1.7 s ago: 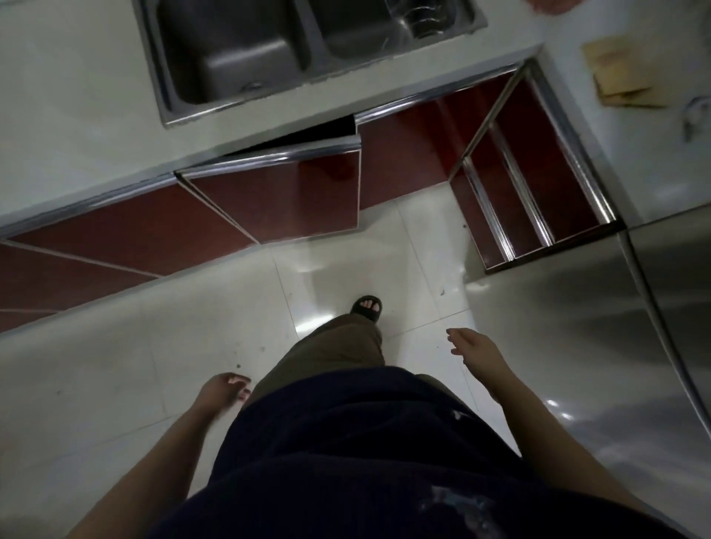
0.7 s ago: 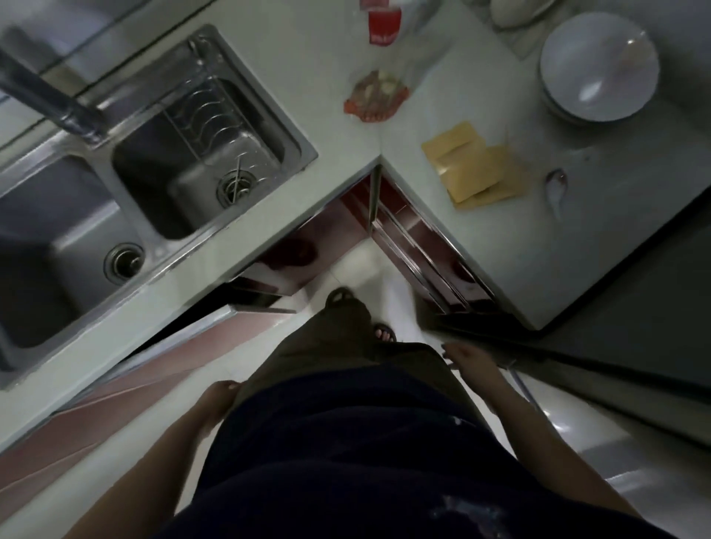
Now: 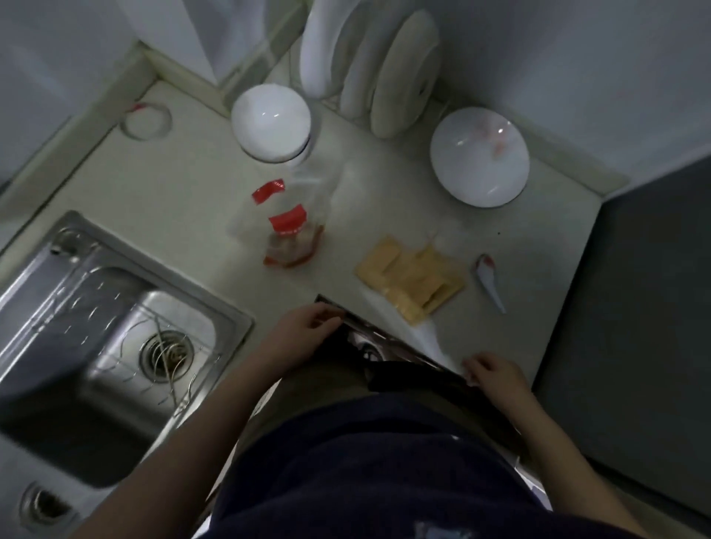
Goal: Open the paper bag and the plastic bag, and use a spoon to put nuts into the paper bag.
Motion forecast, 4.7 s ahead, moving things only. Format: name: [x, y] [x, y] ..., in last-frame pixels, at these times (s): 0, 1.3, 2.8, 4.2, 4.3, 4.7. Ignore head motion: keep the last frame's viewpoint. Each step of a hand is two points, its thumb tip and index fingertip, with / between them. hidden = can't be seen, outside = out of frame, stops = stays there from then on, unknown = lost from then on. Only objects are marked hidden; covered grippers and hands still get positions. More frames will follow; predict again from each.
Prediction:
white ceramic spoon with red flower pattern: [489, 281] [500, 272] [424, 252] [423, 257] [422, 258] [412, 250]
brown paper pouch with window: [386, 270] [392, 264] [399, 280] [400, 291] [398, 291] [389, 288]
left hand: [339, 319]/[345, 313] [413, 284]/[399, 276] [409, 261]/[391, 281] [433, 327]/[382, 240] [439, 324]/[387, 246] [416, 307]/[385, 277]
right hand: [467, 361]/[464, 375] [492, 281]/[479, 293] [403, 274]/[425, 301] [411, 294]/[419, 297] [407, 298]/[411, 296] [403, 284]/[420, 295]

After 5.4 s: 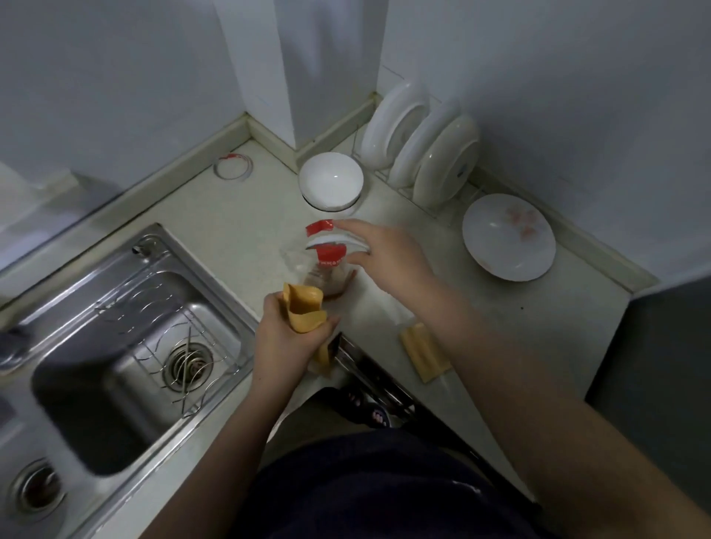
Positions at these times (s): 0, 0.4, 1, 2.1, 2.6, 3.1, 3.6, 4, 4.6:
white ceramic spoon with red flower pattern: [339, 240] [348, 246] [375, 262] [391, 274] [399, 289] [393, 293] [414, 280] [421, 266] [423, 272]
brown paper pouch with window: [308, 319] [298, 323] [334, 328] [324, 328] [330, 330] [330, 336] [349, 334] [350, 326] [366, 303]
clear plastic bag of nuts with red label: [328, 261] [342, 267] [363, 287] [387, 277] [398, 283] [398, 289] [412, 290] [398, 288] [398, 293]
left hand: [338, 317]/[301, 297] [328, 324]/[292, 305] [363, 334]/[330, 309] [353, 331]/[320, 309] [360, 331]/[326, 309] [362, 339]/[326, 316] [378, 341]/[345, 314] [381, 334]/[348, 304] [399, 316]/[363, 278]
right hand: [348, 254]/[337, 224] [365, 265]/[369, 262] [389, 256]/[385, 254] [395, 274]/[397, 269] [414, 281]/[421, 295] [412, 299]/[402, 307] [442, 253]/[434, 264] [449, 244]/[436, 253] [456, 263]/[435, 265]

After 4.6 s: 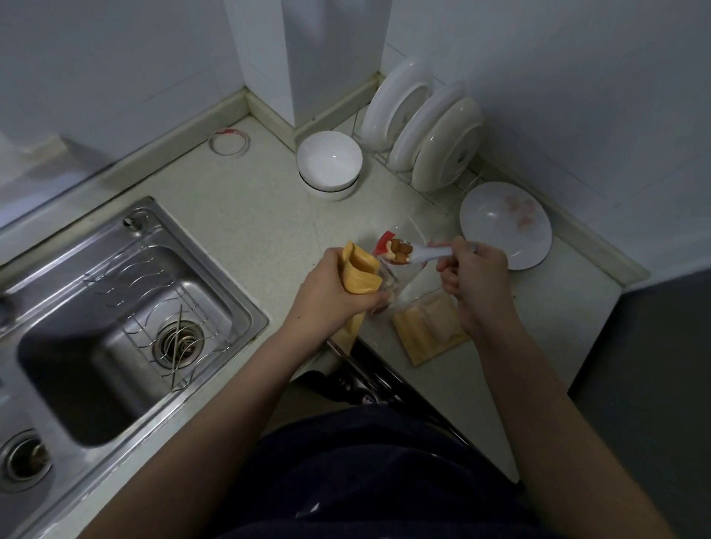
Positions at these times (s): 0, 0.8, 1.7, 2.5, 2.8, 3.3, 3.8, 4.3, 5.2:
white ceramic spoon with red flower pattern: [419, 253] [391, 260] [383, 264] [395, 275] [395, 277] [398, 266] [406, 247] [415, 240] [359, 277]
brown paper pouch with window: [360, 281] [357, 284] [338, 296] [335, 301] [336, 301] [335, 303] [337, 303] stops
clear plastic bag of nuts with red label: [391, 270] [391, 270] [377, 274] [388, 275] [393, 274] [394, 269] [383, 266] [378, 275] [378, 275]
left hand: [392, 295]/[358, 257] [388, 300]/[358, 258] [366, 306]/[333, 272] [362, 311]/[330, 280] [363, 311]/[331, 280] [360, 313]/[329, 282] [362, 314]/[332, 282] [366, 315]/[336, 282] [371, 313]/[340, 279]
right hand: [452, 245]/[431, 247] [428, 239]/[410, 252] [392, 249]/[387, 245] [393, 271]/[409, 276] [408, 259]/[409, 268] [416, 249]/[415, 256] [434, 230]/[427, 236] [452, 229]/[444, 234] [380, 254]/[372, 259]

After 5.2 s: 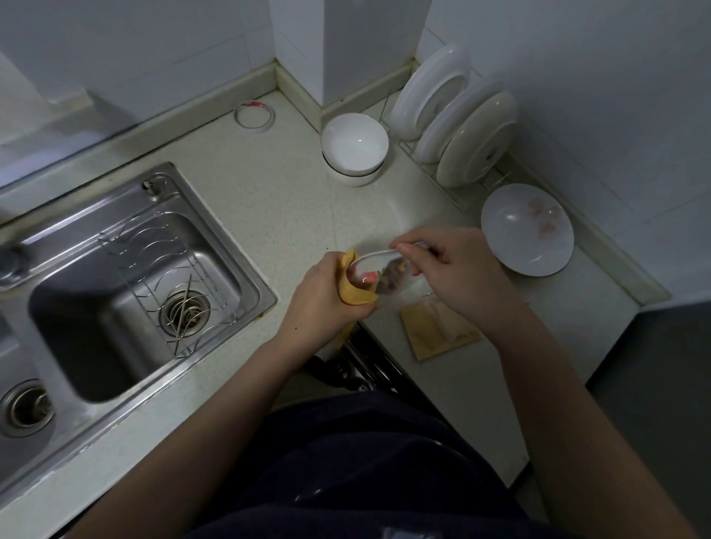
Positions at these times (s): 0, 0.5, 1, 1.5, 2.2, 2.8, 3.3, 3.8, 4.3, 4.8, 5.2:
white ceramic spoon with red flower pattern: [377, 263] [451, 220] [404, 246] [405, 253] [406, 261] [403, 270] [410, 266] [415, 247] [435, 236] stops
clear plastic bag of nuts with red label: [397, 270] [397, 270] [397, 270] [393, 266] [403, 263] [402, 270] [405, 263] [402, 248] [394, 241] [388, 240] [381, 239]
right hand: [402, 243]/[393, 247] [482, 196]/[474, 215] [414, 245]/[406, 236] [414, 258]/[414, 266] [439, 239]/[433, 245] [437, 254]/[437, 251] [441, 252]/[439, 244] [443, 235]/[449, 240] [464, 219]/[462, 228] [467, 223]/[462, 233] [474, 229]/[466, 236]

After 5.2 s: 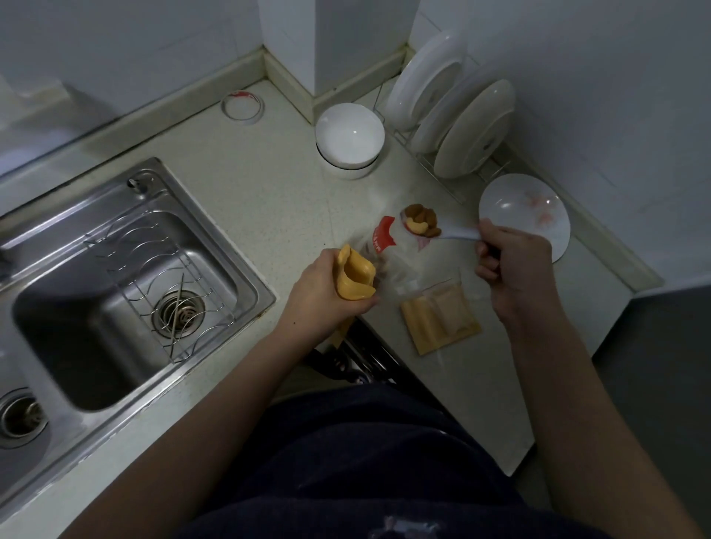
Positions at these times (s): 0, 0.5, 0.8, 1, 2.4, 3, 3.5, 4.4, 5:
white ceramic spoon with red flower pattern: [438, 227] [412, 257] [402, 262] [393, 262] [376, 257] [404, 272] [428, 251] [413, 240] [377, 260]
brown paper pouch with window: [353, 286] [356, 286] [356, 286] [358, 285] [335, 284] [335, 288] [344, 290] stops
clear plastic bag of nuts with red label: [391, 247] [391, 247] [391, 247] [391, 247] [384, 254] [404, 263] [419, 261] [391, 255] [384, 250]
left hand: [381, 298]/[351, 260] [384, 296]/[355, 256] [383, 294]/[355, 254] [387, 292]/[353, 254] [362, 291]/[326, 261] [362, 294]/[328, 262] [369, 297]/[338, 265] [377, 294]/[340, 262] [373, 293]/[337, 257]
right hand: [478, 224]/[471, 231] [454, 236]/[439, 248] [440, 240]/[432, 265] [421, 244]/[433, 276] [402, 247]/[400, 249] [420, 262]/[425, 270] [464, 245]/[461, 245] [456, 227]/[446, 236] [399, 244]/[399, 266]

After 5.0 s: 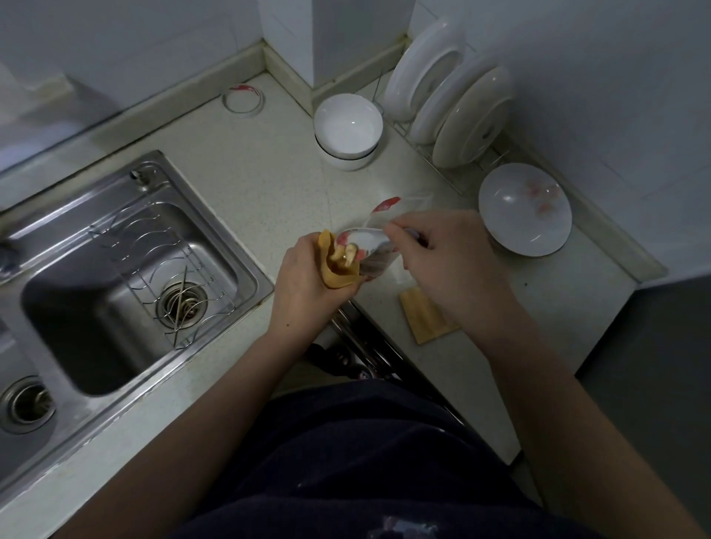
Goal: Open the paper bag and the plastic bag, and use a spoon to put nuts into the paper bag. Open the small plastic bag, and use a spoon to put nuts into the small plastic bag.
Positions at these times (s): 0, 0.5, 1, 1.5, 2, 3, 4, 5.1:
white ceramic spoon with red flower pattern: [369, 241] [411, 203] [442, 199] [468, 231] [506, 258] [554, 366] [460, 314] [482, 315]
brown paper pouch with window: [338, 273] [324, 273] [290, 231] [295, 234] [298, 240] stops
small clear plastic bag: [449, 298] [449, 298] [449, 298] [449, 298] [449, 298] [458, 292] [439, 280] [454, 297]
left hand: [367, 277]/[332, 243] [352, 281]/[320, 245] [309, 253]/[298, 209] [320, 263]/[319, 206] [325, 277]/[314, 279] [449, 280]/[451, 281] [441, 273]/[447, 299] [460, 292]/[460, 309]
right hand: [390, 224]/[390, 247] [461, 193]/[444, 209] [487, 202]/[477, 209] [513, 240]/[500, 246] [545, 278]/[535, 282] [628, 359]/[583, 354] [438, 296]/[443, 276] [462, 295]/[457, 304]

